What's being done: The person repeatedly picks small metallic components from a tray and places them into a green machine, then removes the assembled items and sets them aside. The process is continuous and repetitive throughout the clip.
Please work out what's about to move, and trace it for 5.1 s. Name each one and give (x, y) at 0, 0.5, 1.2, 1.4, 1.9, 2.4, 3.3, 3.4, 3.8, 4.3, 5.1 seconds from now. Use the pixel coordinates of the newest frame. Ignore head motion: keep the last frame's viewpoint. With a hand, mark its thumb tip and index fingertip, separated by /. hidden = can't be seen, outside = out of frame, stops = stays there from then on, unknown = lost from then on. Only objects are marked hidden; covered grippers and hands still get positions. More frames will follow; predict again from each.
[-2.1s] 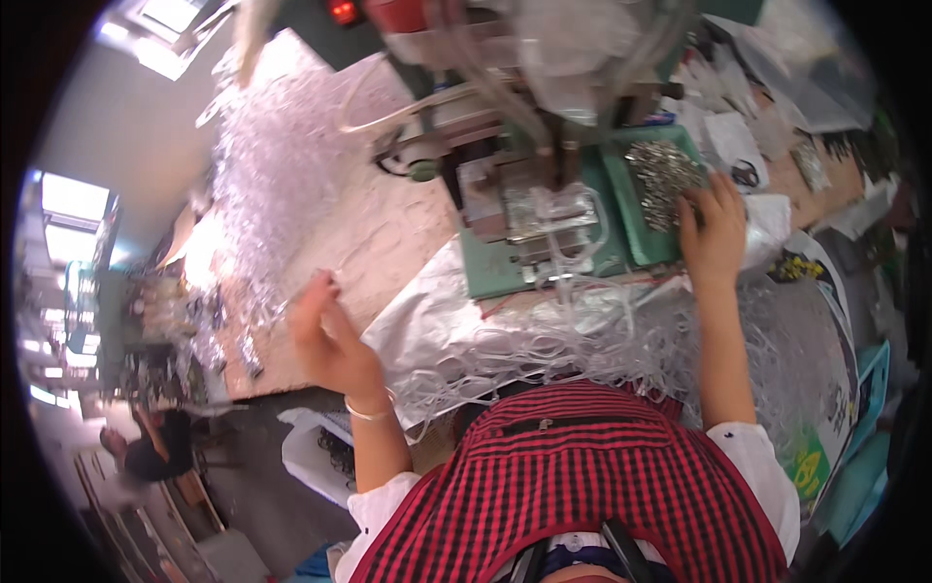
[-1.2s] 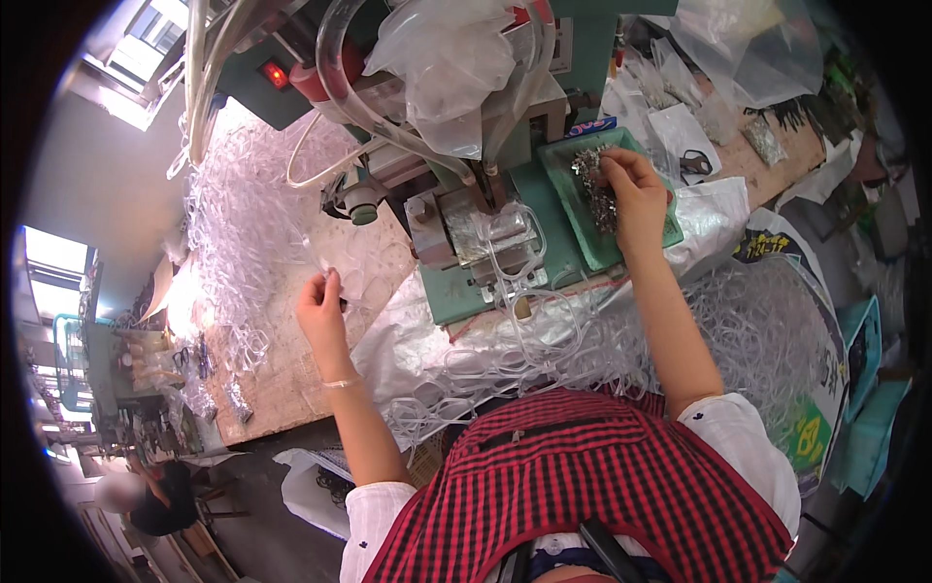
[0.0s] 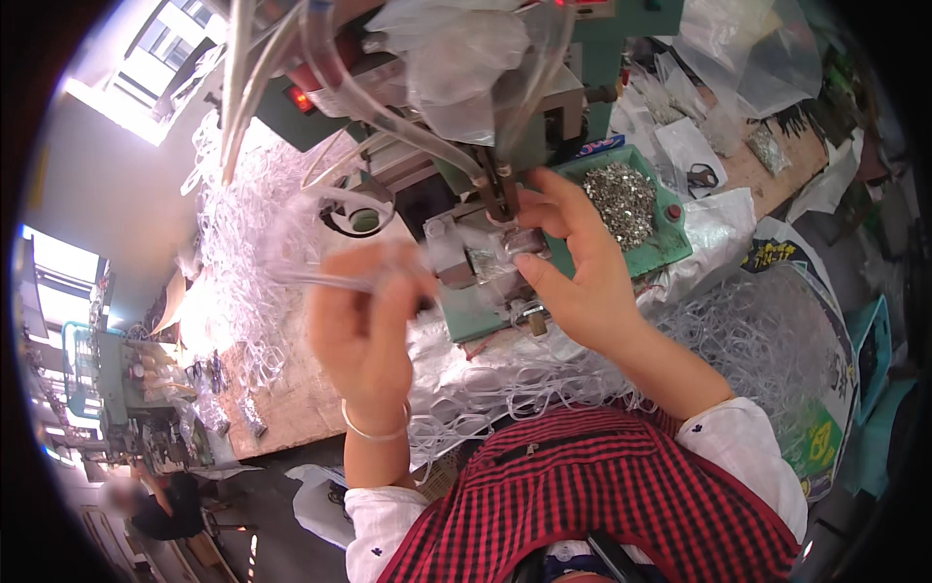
clear plastic eyeglass frame: (354, 259) (536, 301) (540, 302) (540, 302) (540, 302) hidden hidden hidden hidden hidden hidden
clear plastic eyeglass frame: hidden hidden hidden (372, 280) (362, 283) (335, 233) (399, 264) (448, 323) (542, 294) (547, 302) (547, 302)
left hand: (407, 276)/(410, 249) (524, 287)/(552, 297) (332, 302)/(329, 297) (372, 278)/(366, 274) (363, 281)/(359, 281) (330, 258)/(303, 242) (393, 285)/(378, 273) (459, 310)/(450, 309) (530, 325)/(539, 319) (299, 331)/(288, 318) (360, 310)/(355, 298)
right hand: (521, 251)/(530, 172) (635, 247)/(639, 220) (605, 188)/(600, 177) (633, 203)/(631, 191) (524, 227)/(527, 192) (500, 235)/(506, 178) (528, 247)/(524, 178) (557, 229)/(556, 166) (653, 242)/(658, 218) (624, 208)/(622, 200) (569, 222)/(563, 203)

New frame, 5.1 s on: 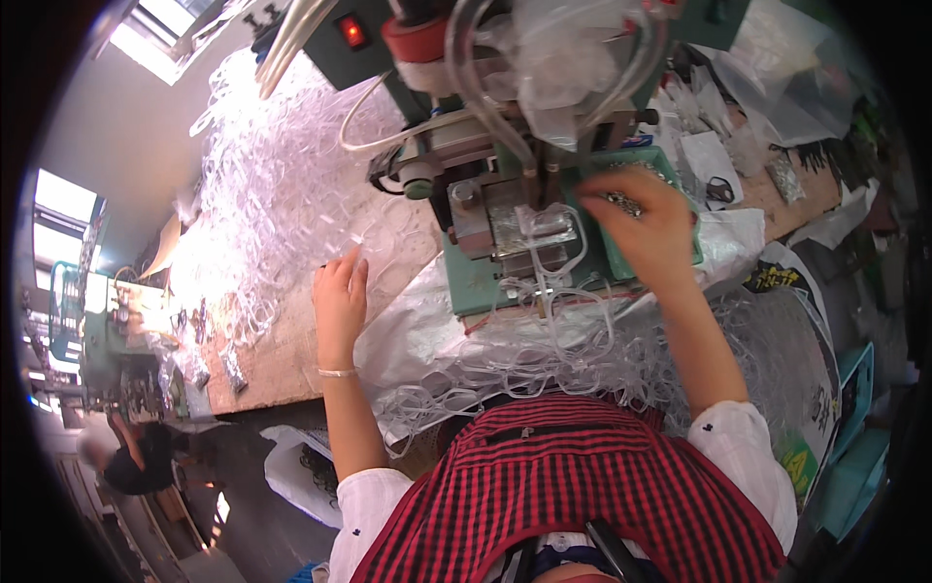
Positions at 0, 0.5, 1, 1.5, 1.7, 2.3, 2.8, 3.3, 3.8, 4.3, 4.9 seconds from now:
clear plastic eyeglass frame: (347, 245) (360, 175) (564, 279) (564, 280) (564, 280) (564, 280) (564, 280) hidden hidden hidden hidden
clear plastic eyeglass frame: hidden hidden hidden hidden hidden (327, 260) (343, 223) (564, 278) (571, 280) (556, 284) (556, 284)
left hand: (361, 266)/(357, 253) (343, 202)/(363, 164) (545, 263)/(581, 276) (475, 415)/(488, 392) (350, 329)/(359, 312) (323, 271)/(321, 267) (338, 236)/(330, 221) (542, 300)/(549, 297) (544, 324)/(553, 309) (323, 283)/(316, 280) (358, 274)/(350, 261)
right hand: (596, 208)/(593, 189) (542, 207)/(550, 150) (655, 239)/(661, 211) (645, 213)/(648, 208) (647, 201)/(648, 196) (648, 234)/(650, 219) (545, 205)/(560, 149) (647, 195)/(658, 159) (639, 235)/(640, 230) (649, 238)/(649, 230) (647, 220)/(645, 207)

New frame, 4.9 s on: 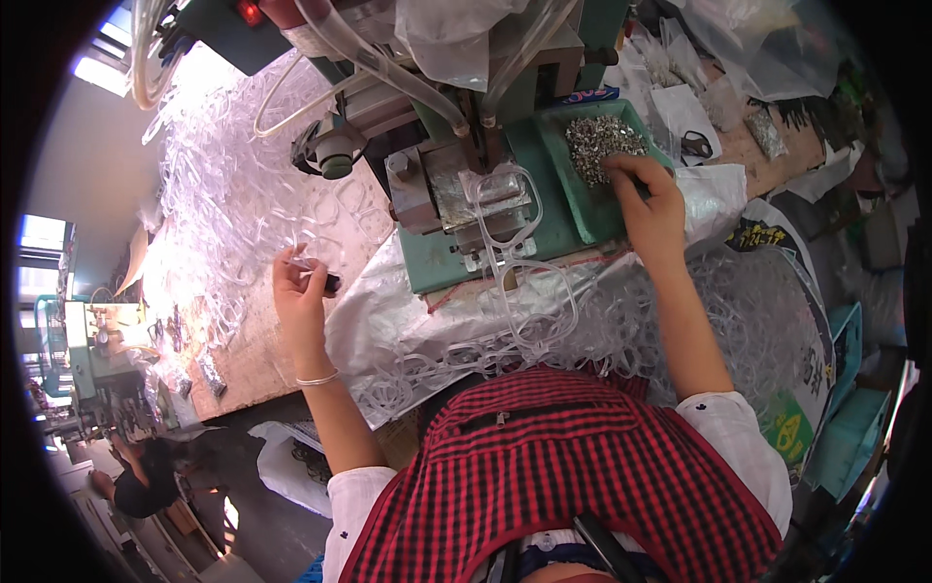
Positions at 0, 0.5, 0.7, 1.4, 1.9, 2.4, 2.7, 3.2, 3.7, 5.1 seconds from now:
clear plastic eyeglass frame: (304, 262) (500, 323) (349, 255) (298, 186) (513, 251) (515, 252) (515, 252) (515, 252) (515, 252) hidden
clear plastic eyeglass frame: hidden hidden hidden hidden hidden hidden hidden (282, 217) (280, 158) (521, 257)
left hand: (314, 261)/(305, 248) (475, 334)/(490, 294) (364, 280)/(370, 234) (323, 213)/(325, 176) (496, 220)/(534, 234) (292, 286)/(293, 279) (289, 258)/(292, 247) (284, 215)/(282, 221) (260, 204)/(237, 187) (260, 311)/(248, 301)
right hand: (616, 176)/(612, 162) (609, 149)/(605, 141) (596, 177)/(597, 164) (497, 195)/(506, 126) (635, 196)/(641, 170) (612, 159)/(614, 155) (611, 160)/(613, 149) (570, 173)/(565, 150) (486, 167)/(494, 109) (608, 152)/(607, 141)

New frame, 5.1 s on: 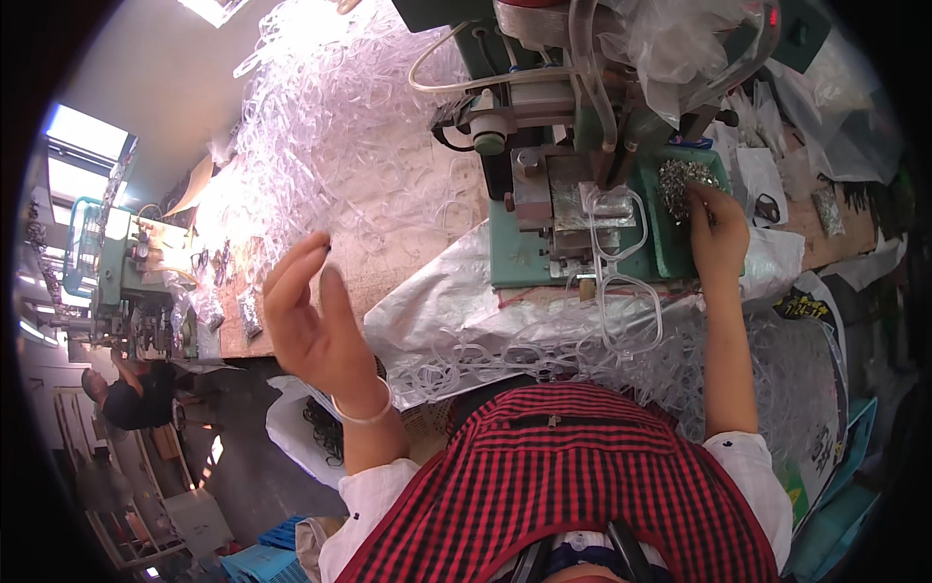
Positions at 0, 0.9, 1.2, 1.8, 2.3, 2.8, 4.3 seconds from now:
clear plastic eyeglass frame: hidden (411, 218) (403, 168) (601, 269) (617, 266) (617, 266) hidden
left hand: (348, 264)/(340, 250) (416, 213)/(411, 214) (395, 171)/(370, 165) (595, 278)/(598, 284) (669, 476)/(712, 469) (392, 205)/(388, 185) (590, 285)/(600, 282)
right hand: (692, 196)/(693, 185) (606, 190)/(619, 147) (601, 184)/(612, 132) (659, 220)/(658, 204) (635, 205)/(633, 197) (675, 181)/(676, 170) (692, 232)/(692, 221)

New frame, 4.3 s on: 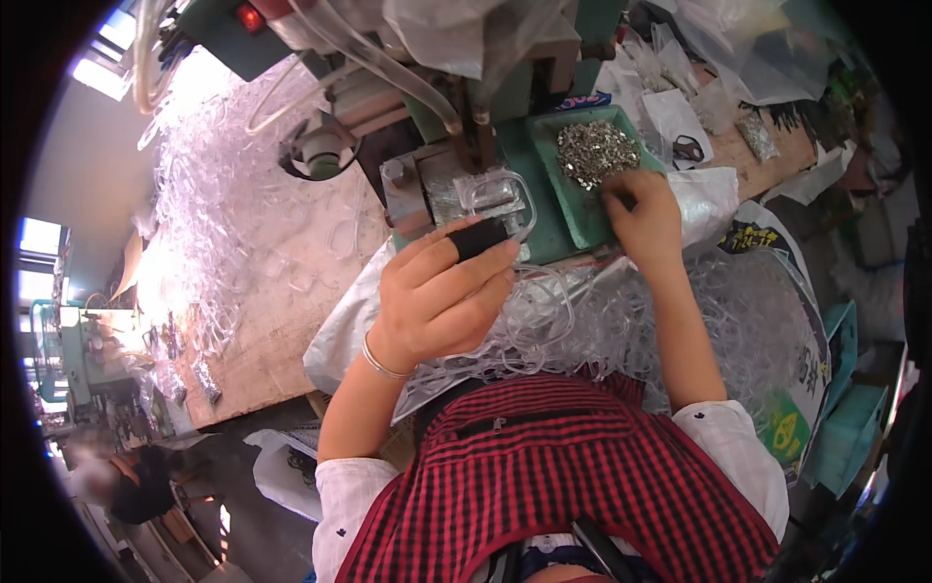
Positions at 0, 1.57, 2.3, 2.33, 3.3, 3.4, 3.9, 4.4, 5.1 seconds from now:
clear plastic eyeglass frame: hidden (323, 236) (512, 253) (513, 255) (510, 260) (510, 260) (510, 260) hidden hidden
clear plastic eyeglass frame: hidden hidden hidden hidden (338, 225) (325, 249) (319, 253) (287, 198) (524, 253)
left hand: (498, 281)/(503, 277) (304, 230)/(302, 228) (503, 272)/(511, 274) (503, 271)/(509, 274) (352, 220)/(341, 219) (328, 244)/(321, 249) (319, 249)/(315, 249) (255, 225)/(232, 211) (502, 306)/(502, 296)
right hand: (612, 197)/(610, 185) (496, 173)/(508, 127) (636, 172)/(644, 150) (628, 180)/(636, 159) (628, 189)/(628, 180) (648, 206)/(649, 196) (496, 170)/(509, 117) (491, 186)/(499, 117) (604, 198)/(609, 191)

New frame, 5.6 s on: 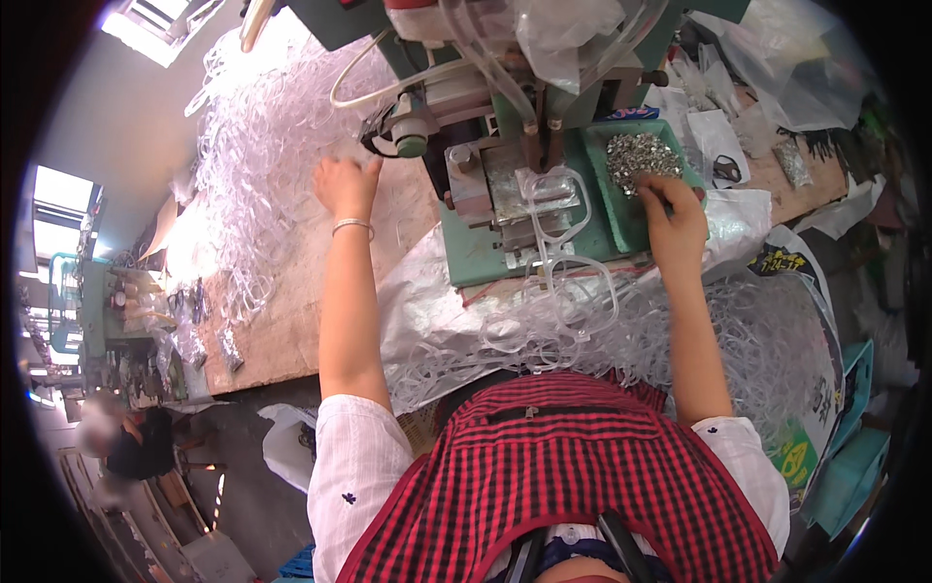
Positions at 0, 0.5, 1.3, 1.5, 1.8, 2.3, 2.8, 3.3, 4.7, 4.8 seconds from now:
clear plastic eyeglass frame: hidden (353, 215) (451, 197) (571, 251) (572, 247) (561, 257) (561, 257) (561, 257) hidden hidden
clear plastic eyeglass frame: hidden hidden hidden hidden hidden hidden (353, 219) (369, 224) (555, 254) (555, 254)
left hand: (369, 168)/(356, 170) (354, 224)/(350, 226) (446, 209)/(415, 214) (547, 265)/(554, 267) (554, 266)/(555, 270) (284, 247)/(282, 231) (352, 232)/(353, 231) (378, 217)/(371, 219) (245, 196)/(232, 189) (309, 185)/(294, 179)
right hand: (647, 192)/(646, 183) (613, 184)/(605, 169) (573, 195)/(577, 132) (642, 181)/(650, 163) (646, 176)/(652, 173) (652, 163)/(654, 155) (685, 219)/(685, 208) (556, 174)/(568, 131) (635, 168)/(631, 157) (634, 177)/(630, 164)

